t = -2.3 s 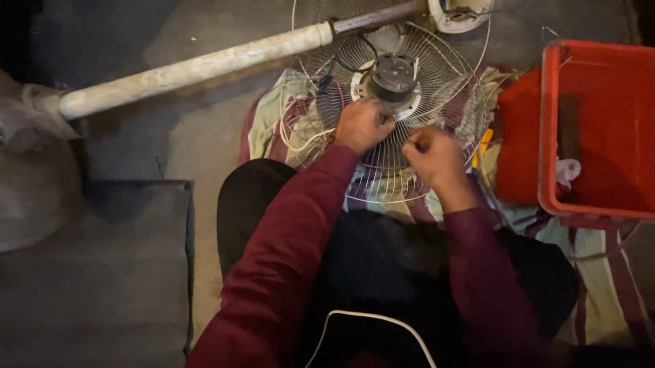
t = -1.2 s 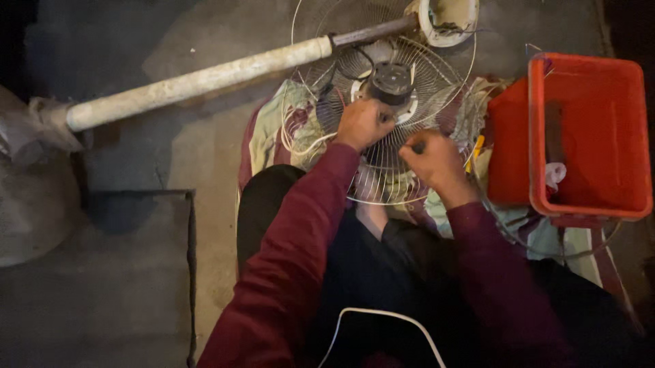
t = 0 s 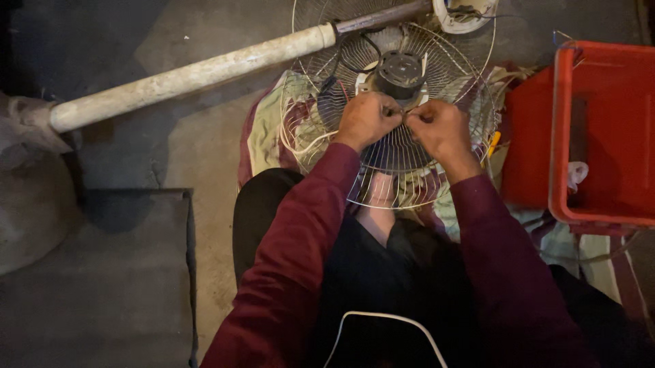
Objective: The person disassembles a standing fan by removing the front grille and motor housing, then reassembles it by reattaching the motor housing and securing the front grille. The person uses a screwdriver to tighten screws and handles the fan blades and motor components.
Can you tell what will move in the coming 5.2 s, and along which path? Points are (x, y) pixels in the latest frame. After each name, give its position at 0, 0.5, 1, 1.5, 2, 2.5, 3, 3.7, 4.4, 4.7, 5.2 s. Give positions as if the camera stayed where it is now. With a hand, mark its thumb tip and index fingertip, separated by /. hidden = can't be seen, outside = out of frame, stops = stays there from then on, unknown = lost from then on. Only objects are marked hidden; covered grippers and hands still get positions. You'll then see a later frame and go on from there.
left hand: (400, 120)/(397, 110) (400, 119)/(396, 110) (399, 120)/(397, 112) (401, 120)/(397, 107) (397, 118)/(393, 109) (397, 119)/(392, 109) (397, 121)/(392, 109) (392, 122)/(391, 108) (392, 122)/(393, 107) (391, 120)/(393, 107) (386, 121)/(382, 103)
right hand: (410, 117)/(414, 115) (413, 113)/(413, 106) (409, 113)/(409, 108) (405, 112)/(405, 104) (401, 112)/(399, 105) (402, 113)/(401, 105) (409, 115)/(402, 107) (418, 117)/(411, 109) (411, 120)/(404, 109) stops

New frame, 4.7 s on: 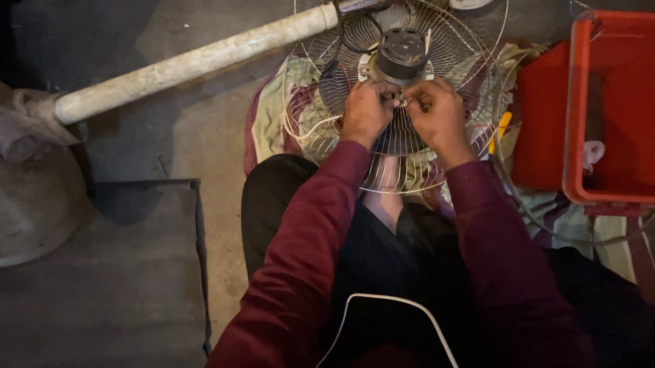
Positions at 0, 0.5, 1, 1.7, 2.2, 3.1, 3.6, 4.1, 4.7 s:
fan motor with wire grille: (398, 63) (401, 68) (398, 74) (403, 79) (402, 65) (398, 74) (399, 79) (399, 76) (397, 69)
left hand: (395, 103)/(396, 89) (389, 104)/(385, 86) (380, 115)/(377, 98) (360, 114)/(319, 90) (395, 111)/(395, 92) (385, 118)/(353, 78) (390, 117)/(352, 72) (392, 111)/(351, 70) (385, 105)/(350, 65)
right hand: (412, 100)/(409, 93) (404, 105)/(406, 96) (404, 107)/(401, 101) (401, 108)/(410, 102) (404, 107)/(413, 94) (401, 125)/(403, 112) (398, 125)/(402, 113) (403, 107)/(408, 104) (401, 107)/(410, 96)

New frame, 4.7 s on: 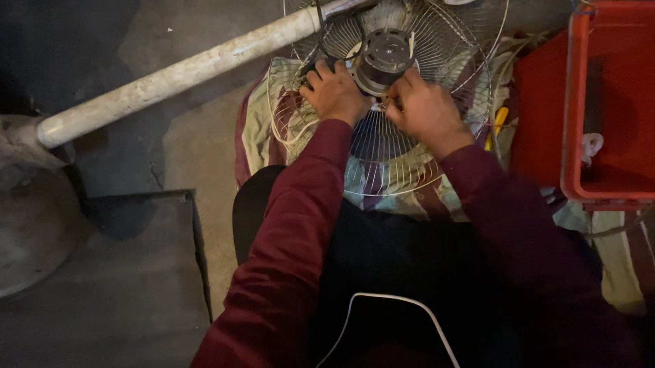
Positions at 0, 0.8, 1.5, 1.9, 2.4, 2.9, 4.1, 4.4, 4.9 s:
left hand: (373, 102)/(336, 61) (380, 103)/(350, 67) stops
right hand: (388, 105)/(397, 93) (387, 102)/(394, 97) (390, 113)/(392, 106) (385, 114)/(392, 108) (387, 116)/(393, 106) (387, 115)/(388, 107) (391, 108)/(393, 102) stops

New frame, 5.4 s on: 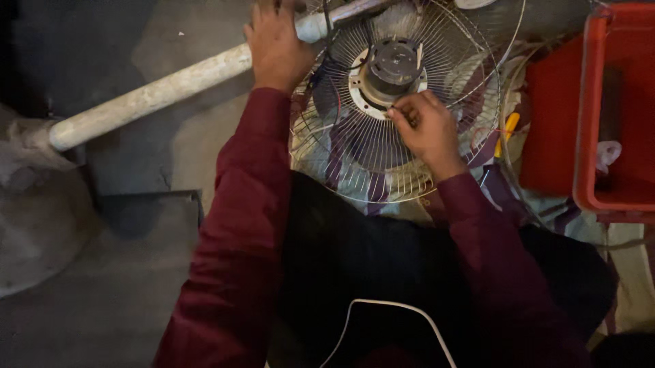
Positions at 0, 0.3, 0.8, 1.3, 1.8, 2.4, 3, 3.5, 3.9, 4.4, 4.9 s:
fan motor with wire grille: (390, 78) (383, 72) (384, 95) (387, 100) (385, 102) (385, 103) (383, 109) (383, 110) (382, 111) (375, 109) (375, 109)
black power cord: (330, 31) (330, 31) (330, 31) (330, 31) (330, 31) (330, 31) (330, 31) (344, 71) (338, 45) hidden hidden
left hand: (303, 41)/(298, 6) (372, 104)/(364, 94) (374, 128)/(359, 112) (400, 136)/(405, 71) (393, 142)/(403, 83) (392, 137)/(404, 83) (396, 124)/(383, 74) (367, 97)/(373, 82) (353, 86)/(364, 71) (359, 69)/(350, 34) (365, 51)/(357, 22)
right hand: (392, 113)/(400, 109) (387, 110)/(391, 106) (382, 138)/(389, 131) (385, 147)/(393, 143) (397, 149)/(401, 141) (390, 150)/(398, 143) (390, 153)/(396, 145) (390, 155)/(395, 142) (381, 149)/(406, 132) (363, 129)/(384, 81) (362, 134)/(385, 85)

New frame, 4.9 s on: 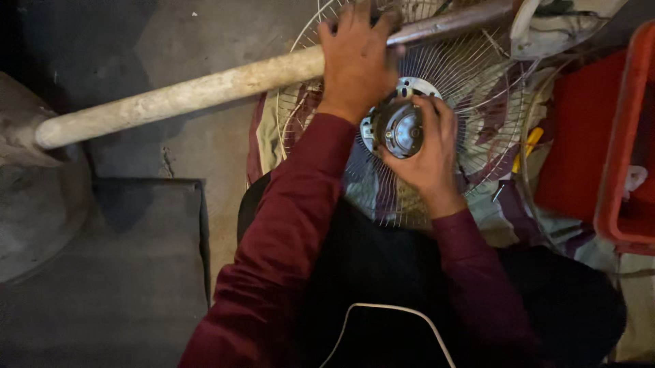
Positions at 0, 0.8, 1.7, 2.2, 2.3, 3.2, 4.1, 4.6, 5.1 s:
fan motor with wire grille: (402, 123) (401, 131) (410, 123) (411, 124) (413, 124) (412, 125) stops
left hand: (399, 51)/(394, 17) (382, 73)/(387, 22) (414, 144)/(437, 103) (415, 145)/(437, 99) (413, 143)/(437, 101) (423, 144)/(442, 96) (424, 148)/(436, 99) stops
right hand: (384, 147)/(418, 99) (386, 153)/(408, 106) (405, 164)/(418, 162) (409, 168)/(420, 163) (406, 167)/(418, 165) (414, 171)/(419, 162) (420, 175)/(427, 165) (412, 172)/(424, 165) (414, 171)/(421, 165)

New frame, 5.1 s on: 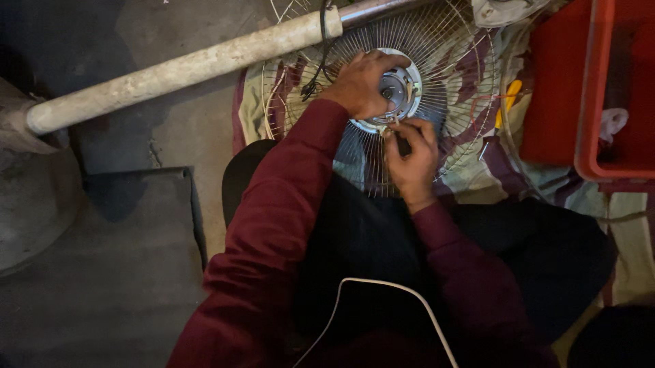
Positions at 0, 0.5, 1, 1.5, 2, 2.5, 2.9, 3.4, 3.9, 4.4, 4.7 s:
fan motor with wire grille: (386, 91) (384, 90) (383, 90) (381, 88) (383, 86) (385, 82) (384, 83) (381, 82) (374, 87) (375, 82) (373, 80)
left hand: (392, 109)/(405, 63) (392, 110)/(405, 62) (394, 109)/(404, 61) (388, 114)/(403, 56) (372, 116)/(410, 53) (373, 122)/(407, 60) (381, 123)/(410, 56) (374, 116)/(404, 45) (375, 100)/(385, 29) (346, 22)/outside (348, 54)/outside
right hand: (387, 133)/(393, 126) (386, 133)/(392, 128) (372, 135)/(380, 126) (472, 127)/(484, 128) (393, 135)/(399, 128) (392, 132)/(401, 121) (383, 131)/(395, 119) (396, 128)/(403, 113) (360, 124)/(392, 57) (359, 106)/(382, 80) (360, 106)/(380, 62)

